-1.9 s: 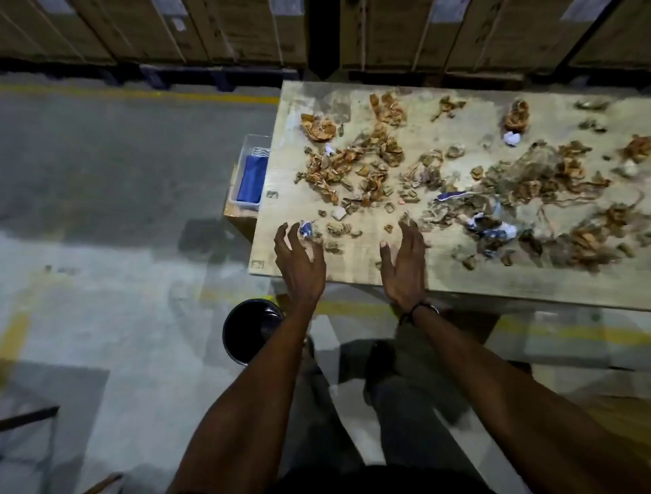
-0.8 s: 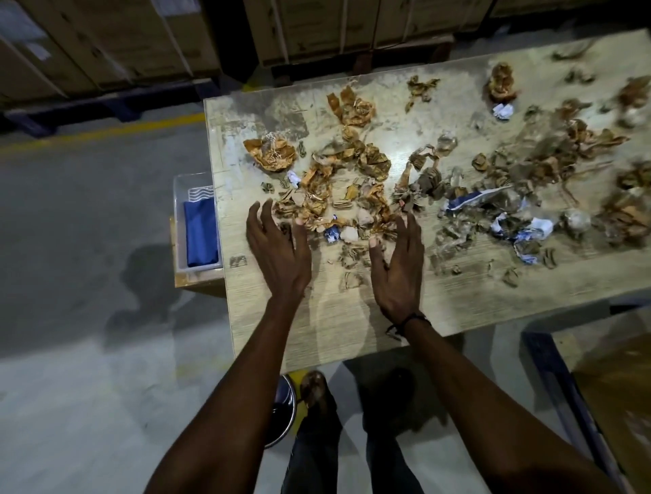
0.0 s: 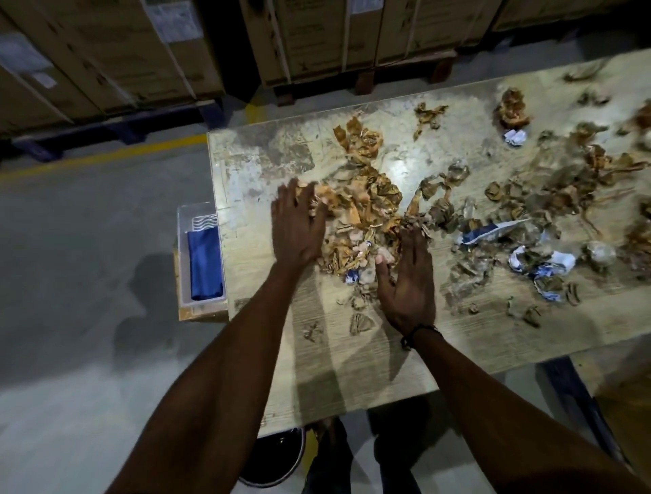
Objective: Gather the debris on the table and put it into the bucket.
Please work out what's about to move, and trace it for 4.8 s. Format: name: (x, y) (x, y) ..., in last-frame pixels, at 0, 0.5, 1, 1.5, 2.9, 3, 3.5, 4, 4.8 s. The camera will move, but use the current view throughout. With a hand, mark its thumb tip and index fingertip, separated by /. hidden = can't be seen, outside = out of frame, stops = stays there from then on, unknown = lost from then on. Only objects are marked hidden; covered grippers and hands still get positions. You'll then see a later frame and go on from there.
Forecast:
crumpled paper and plastic debris: (364, 214) (372, 215) (367, 224) (371, 233) (441, 244) (450, 241) (437, 237) (404, 217) (420, 208)
left hand: (322, 200)/(310, 185) (315, 260)/(284, 244) (309, 292)/(264, 282) (310, 324)/(263, 314) (410, 287)/(357, 280) (426, 273)/(375, 263) (387, 277)/(337, 271) (316, 211)/(280, 206) (372, 201)/(342, 178)
right hand: (382, 255)/(406, 228) (385, 255)/(406, 229) (386, 255)/(407, 229) (387, 255)/(408, 229) (493, 279)/(522, 263) (468, 270)/(491, 249) (476, 264)/(507, 252) (449, 247)/(490, 247) (444, 246)/(480, 244)

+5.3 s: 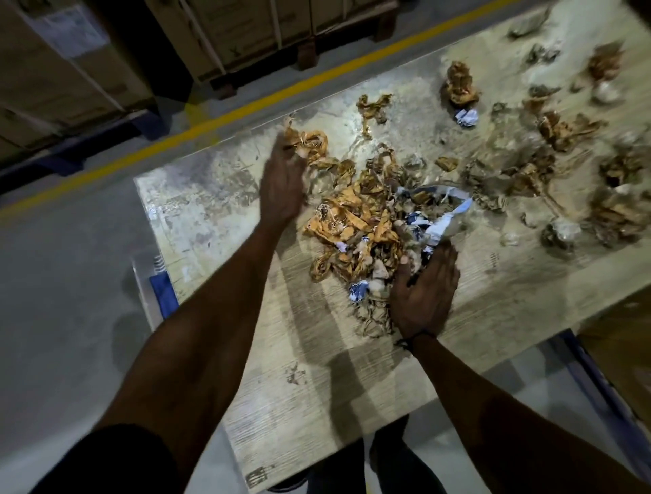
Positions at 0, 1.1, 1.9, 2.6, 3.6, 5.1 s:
crumpled paper and plastic debris: (376, 229) (385, 226) (405, 222) (430, 214) (467, 194) (453, 197)
left hand: (301, 149)/(282, 133) (327, 200)/(313, 181) (358, 257)/(320, 238) (373, 250)/(334, 242) (428, 235)/(390, 227) (413, 217)/(375, 205)
right hand: (410, 258)/(447, 245) (409, 258)/(446, 244) (423, 266)/(450, 248) (584, 228)/(595, 204) (531, 216)/(540, 190) (507, 228)/(524, 213)

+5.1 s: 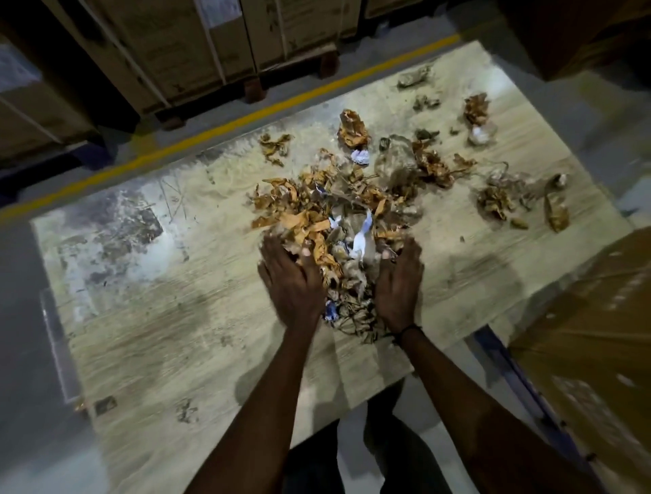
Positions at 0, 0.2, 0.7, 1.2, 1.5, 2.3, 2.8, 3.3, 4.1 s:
crumpled paper and plastic debris: (341, 229) (339, 237) (345, 234) (348, 228) (358, 220) (376, 204) (369, 205) (375, 205) (364, 209)
left hand: (301, 250)/(271, 238) (289, 273)/(256, 263) (331, 283)/(288, 281) (357, 303)/(308, 301) (361, 270)/(314, 266) (393, 248)/(348, 243) (389, 249)/(348, 243) (392, 248)/(349, 241) (388, 253)/(343, 245)
right hand: (389, 257)/(409, 241) (402, 274)/(426, 255) (373, 289)/(410, 268) (384, 259)/(416, 228) (481, 226)/(503, 206) (461, 219)/(470, 194) (552, 184)/(560, 171) (487, 196)/(500, 180) (417, 238)/(424, 217)

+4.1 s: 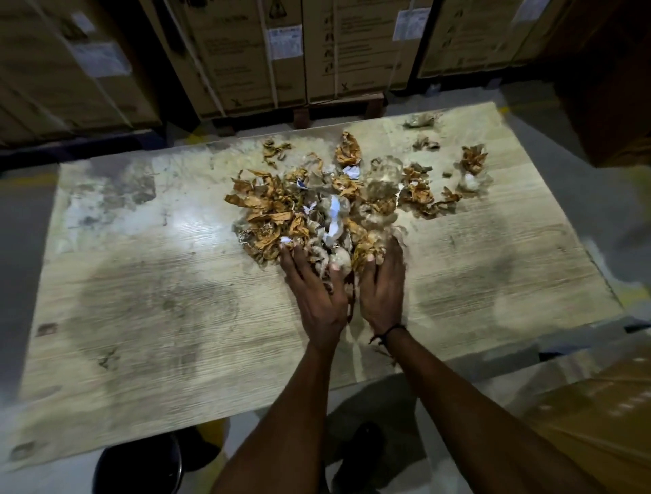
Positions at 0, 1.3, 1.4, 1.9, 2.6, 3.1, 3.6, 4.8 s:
crumpled paper and plastic debris: (325, 216) (330, 222) (331, 227) (327, 224) (336, 223) (339, 231) (357, 242) (341, 222)
left hand: (333, 260)/(297, 244) (299, 188)/(299, 175) (288, 187)/(289, 173) (295, 164)/(297, 158) (293, 166)/(287, 155) (361, 163)/(362, 154) (422, 129)/(416, 111) (270, 142)/(280, 140)
right hand: (372, 257)/(389, 242) (360, 261)/(392, 248) (366, 262)/(395, 251) (365, 232)/(387, 219) (390, 200)/(401, 188) (383, 182)/(386, 169) (466, 149)/(466, 149) (408, 157)/(407, 146)

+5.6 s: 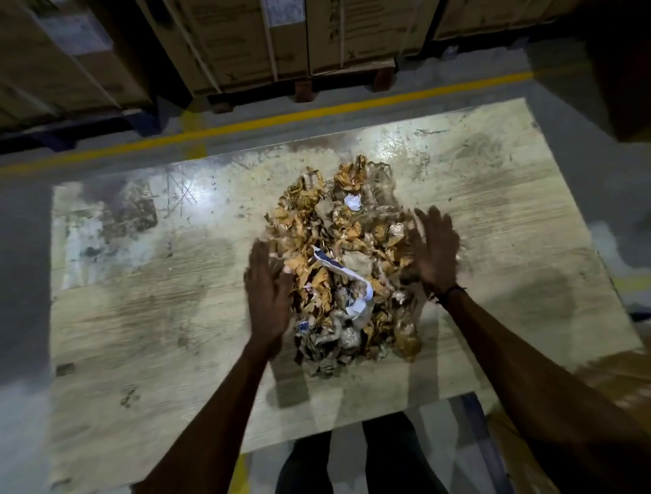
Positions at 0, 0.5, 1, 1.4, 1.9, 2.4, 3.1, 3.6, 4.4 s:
crumpled paper and plastic debris: (344, 265) (347, 265) (347, 263) (346, 241) (343, 244) (340, 255) stops
left hand: (284, 263)/(266, 239) (292, 297)/(270, 272) (306, 297)/(285, 273) (339, 312)/(312, 288) (327, 316)/(295, 294) (291, 313)/(273, 288) (288, 317)/(266, 294) (309, 317)/(290, 290) (292, 251)/(272, 227)
right hand: (414, 225)/(419, 211) (441, 265)/(451, 251) (432, 295)/(444, 275) (386, 314)/(410, 299) (381, 317)/(407, 305) (339, 357)/(396, 336) (330, 328)/(383, 294) (346, 309)/(392, 291) (374, 279)/(406, 257)

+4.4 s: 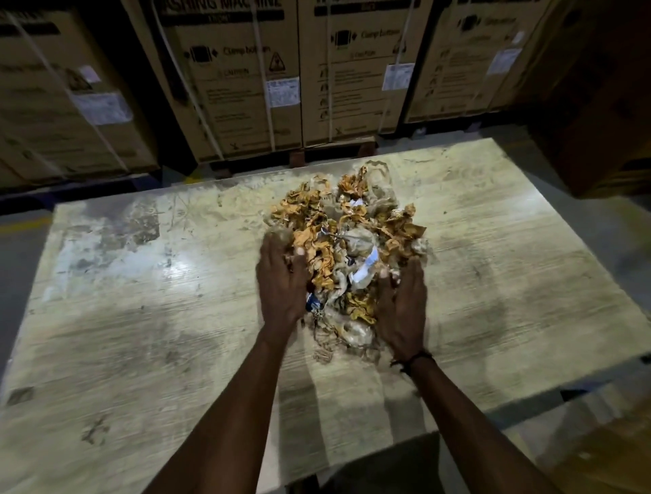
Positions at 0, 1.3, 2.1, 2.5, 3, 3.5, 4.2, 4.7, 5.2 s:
crumpled paper and plastic debris: (346, 255) (343, 255) (339, 241) (341, 254) (342, 262) (346, 251) (344, 227) (335, 197) (332, 182)
left hand: (299, 248)/(278, 230) (308, 244)/(298, 229) (327, 302)/(298, 280) (320, 329)/(303, 306) (329, 343)/(309, 315) (344, 325)/(342, 305) (345, 265)/(340, 263) (319, 223)/(329, 257) (310, 193)/(317, 196)
right hand: (384, 274)/(412, 259) (395, 247)/(413, 233) (361, 297)/(383, 276) (374, 326)/(383, 306) (375, 332)/(394, 314) (372, 318)/(368, 302) (372, 270)/(356, 265) (338, 221)/(325, 231) (331, 175)/(307, 204)

